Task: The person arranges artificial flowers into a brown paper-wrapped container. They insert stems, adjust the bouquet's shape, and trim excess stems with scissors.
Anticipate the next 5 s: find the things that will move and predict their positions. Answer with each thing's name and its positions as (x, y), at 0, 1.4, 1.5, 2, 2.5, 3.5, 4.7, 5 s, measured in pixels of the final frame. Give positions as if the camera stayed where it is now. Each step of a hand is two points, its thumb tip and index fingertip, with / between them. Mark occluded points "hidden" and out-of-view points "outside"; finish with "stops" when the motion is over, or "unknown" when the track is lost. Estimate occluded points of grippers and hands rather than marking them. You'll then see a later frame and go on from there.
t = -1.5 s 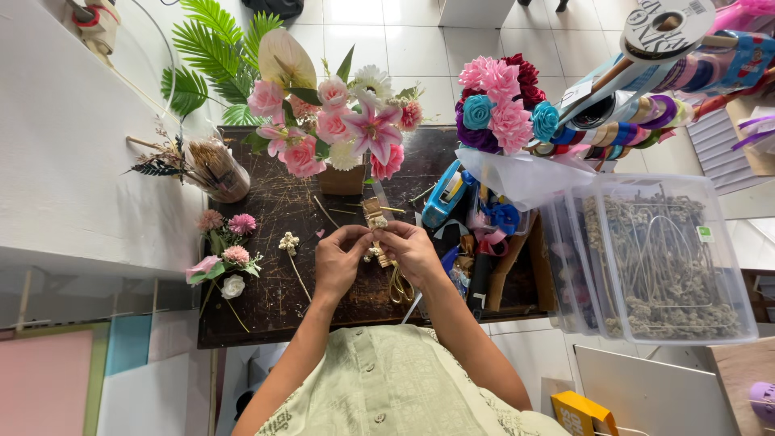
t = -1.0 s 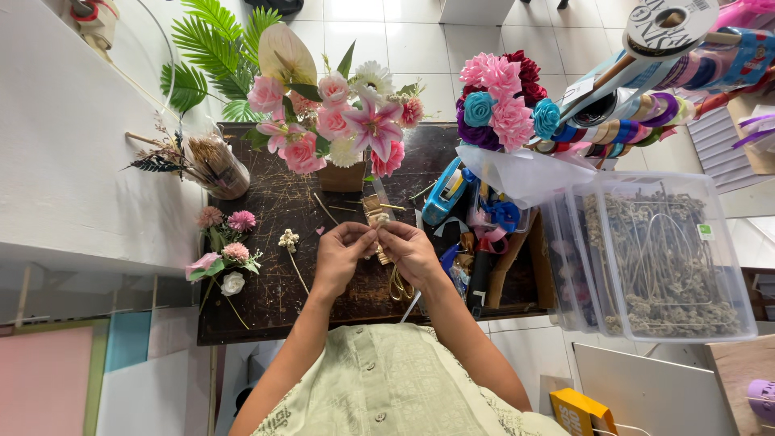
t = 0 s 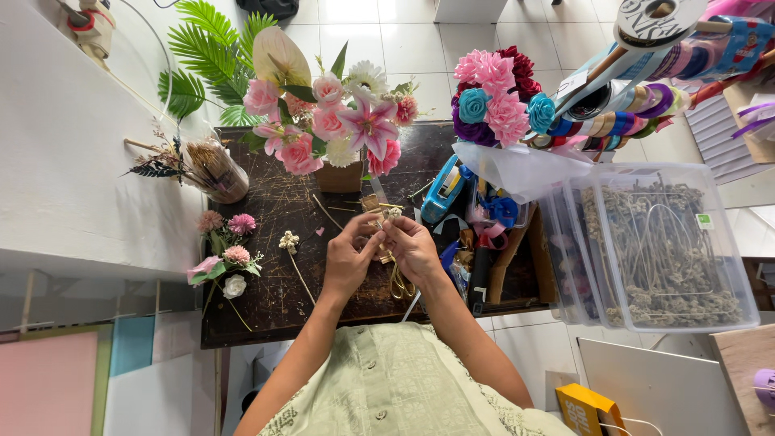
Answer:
left hand: (384, 232)/(379, 216) (391, 226)/(392, 221) (391, 224)/(389, 219) (398, 225)/(397, 220) (387, 226)/(385, 226) (383, 223)/(381, 223) (387, 222)/(384, 215) (389, 222)/(384, 217)
right hand: (384, 222)/(386, 222) (395, 218)/(397, 215) (396, 217)/(399, 213) (398, 220)/(401, 216) (428, 207)/(430, 207) (440, 203)/(444, 210) (393, 220)/(406, 212) (390, 219)/(406, 215)

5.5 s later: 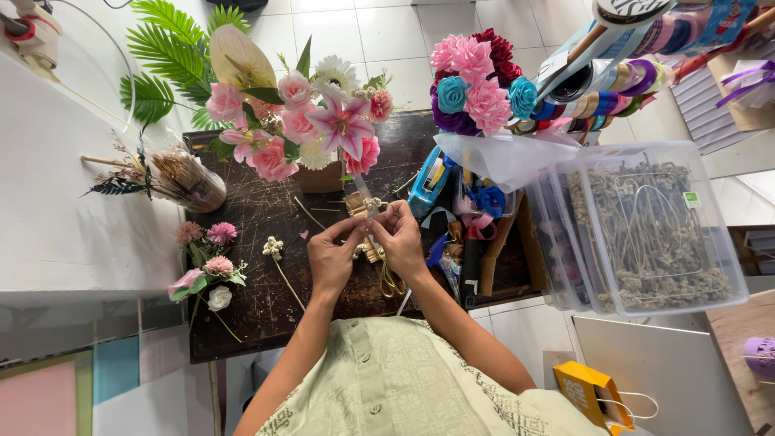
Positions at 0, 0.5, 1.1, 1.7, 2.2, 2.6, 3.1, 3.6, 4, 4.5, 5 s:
dried cream flower stem: (371, 213) (368, 214) (379, 210) (387, 209) (333, 196) (349, 202) (370, 215) (372, 185) (372, 119) (384, 155) (400, 152)
left hand: (366, 225)/(362, 217) (364, 225)/(364, 219) (366, 227)/(370, 229) (373, 227)/(381, 243) (345, 218)/(356, 211) (353, 222)/(366, 221) (361, 232)/(374, 234) (346, 216)/(351, 210) (330, 208)/(321, 202) (351, 190)/(298, 187) (353, 176)/(297, 168)
right hand: (367, 219)/(384, 217) (366, 223)/(366, 217) (371, 219)/(373, 213) (377, 216)/(376, 217) (357, 238)/(351, 233) (371, 213)/(369, 203) (376, 211)/(371, 206) (385, 181)/(376, 172) (389, 110)/(385, 104) (401, 147)/(397, 142) (420, 144)/(418, 139)

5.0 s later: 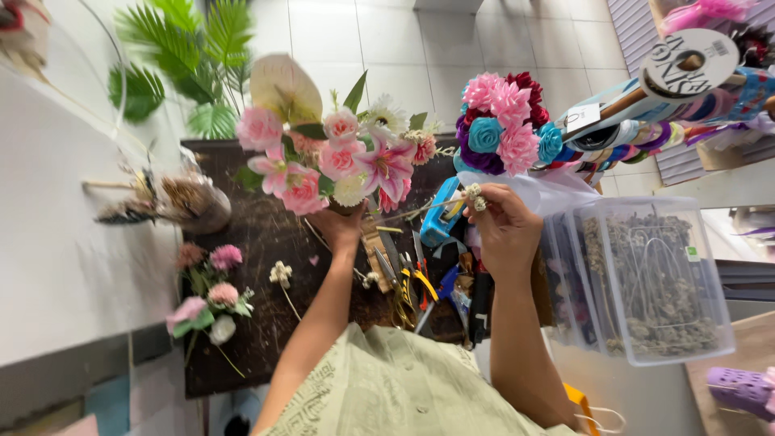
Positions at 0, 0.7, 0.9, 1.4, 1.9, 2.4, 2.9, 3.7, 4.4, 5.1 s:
pink and white bouquet in brown paper container: (339, 157) (330, 166) (330, 156) (330, 155) (327, 168) (324, 170) (321, 169) (325, 168) (320, 180) (320, 180)
dried cream flower stem: (449, 202) (434, 199) (407, 195) (400, 188) (485, 143) (370, 135) (354, 137) (357, 143) (350, 152) (349, 148)
left hand: (370, 201)/(311, 189) (355, 220)/(295, 207) (353, 216)/(292, 202) (352, 220)/(292, 203) (352, 223)/(290, 208) (352, 222)/(290, 208) (351, 222)/(289, 208) (357, 220)/(296, 207) (307, 241)/(310, 248) (329, 192)/(315, 176)
right hand: (472, 196)/(471, 191) (447, 196)/(448, 192) (423, 194)/(419, 186) (409, 187)/(401, 178) (507, 139)/(507, 132) (379, 132)/(368, 120) (367, 141)/(356, 135) (363, 151)/(357, 152) (357, 161)/(353, 154) (354, 161)/(348, 153)

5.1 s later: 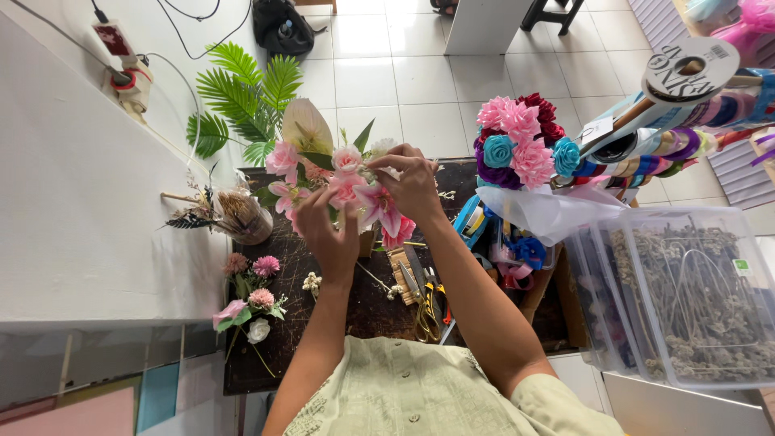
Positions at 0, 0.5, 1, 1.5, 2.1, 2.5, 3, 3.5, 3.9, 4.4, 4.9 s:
pink and white bouquet in brown paper container: (343, 189) (346, 206) (354, 189) (376, 192) (390, 219) (385, 224) (386, 228) (388, 228) (377, 213) (365, 216) (350, 222)
left hand: (351, 201)/(338, 188) (378, 258)/(321, 243) (383, 231)/(350, 218) (381, 219)/(368, 222) (403, 261)/(378, 242) (402, 267)/(377, 245) (404, 265)/(377, 247) (403, 264)/(376, 249) (398, 250)/(361, 238) (354, 244)/(350, 243) (363, 254)/(323, 243)
right hand: (373, 175)/(368, 167) (451, 228)/(447, 225) (424, 241)/(424, 236) (402, 267)/(414, 221) (385, 205)/(381, 202) (376, 208)/(377, 210) (379, 216)/(379, 218) (382, 219)/(384, 221) (382, 210)/(379, 209) (382, 236)/(379, 227) (381, 241)/(383, 218)

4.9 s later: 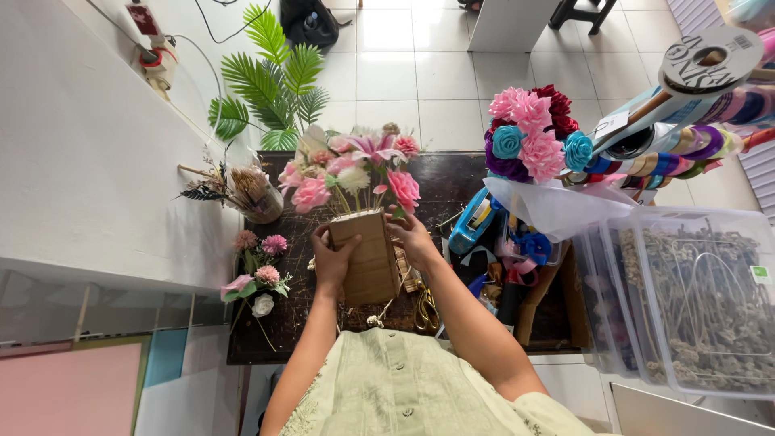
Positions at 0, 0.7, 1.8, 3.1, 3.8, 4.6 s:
pink and white bouquet in brown paper container: (356, 206) (371, 231) (353, 138) (354, 168) stops
left hand: (365, 237)/(328, 224) (315, 219)/(317, 232) (271, 161)/(301, 148) (274, 224)/(310, 207) (330, 285)/(328, 285) (378, 278)/(363, 256)
right hand: (385, 226)/(389, 204) (434, 194)/(423, 205) (445, 131)/(415, 123) (444, 191)/(419, 188) (438, 253)/(426, 257) (427, 295)/(426, 296)

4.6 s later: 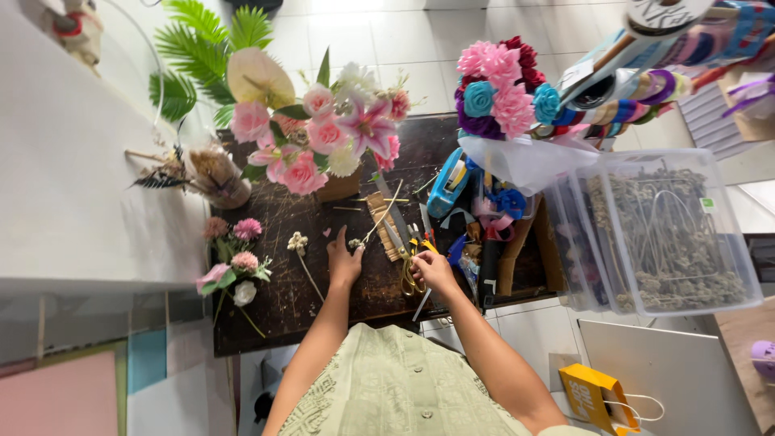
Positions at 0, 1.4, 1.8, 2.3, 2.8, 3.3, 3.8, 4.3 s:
dried cream flower stem: (372, 230) (333, 243) (335, 237) (341, 248) (335, 244) (329, 248) (355, 252) (356, 260)
gold-handled scissors: (408, 270) (408, 270) (408, 270) (408, 270) (410, 259) (399, 255) (400, 261) (382, 258)
left hand: (361, 248)/(343, 228) (349, 251)/(346, 246) (355, 245)/(350, 242) (344, 246)/(339, 245) (336, 244)/(333, 245) (337, 244)/(332, 245) (365, 248)/(360, 249) (369, 253)/(364, 252)
right hand: (412, 259)/(411, 260) (353, 252)/(345, 252) (364, 252)/(363, 251) (423, 259)/(435, 262) (404, 278)/(406, 285) (390, 265)/(397, 277) (390, 263)/(381, 290) (379, 259)/(370, 290)

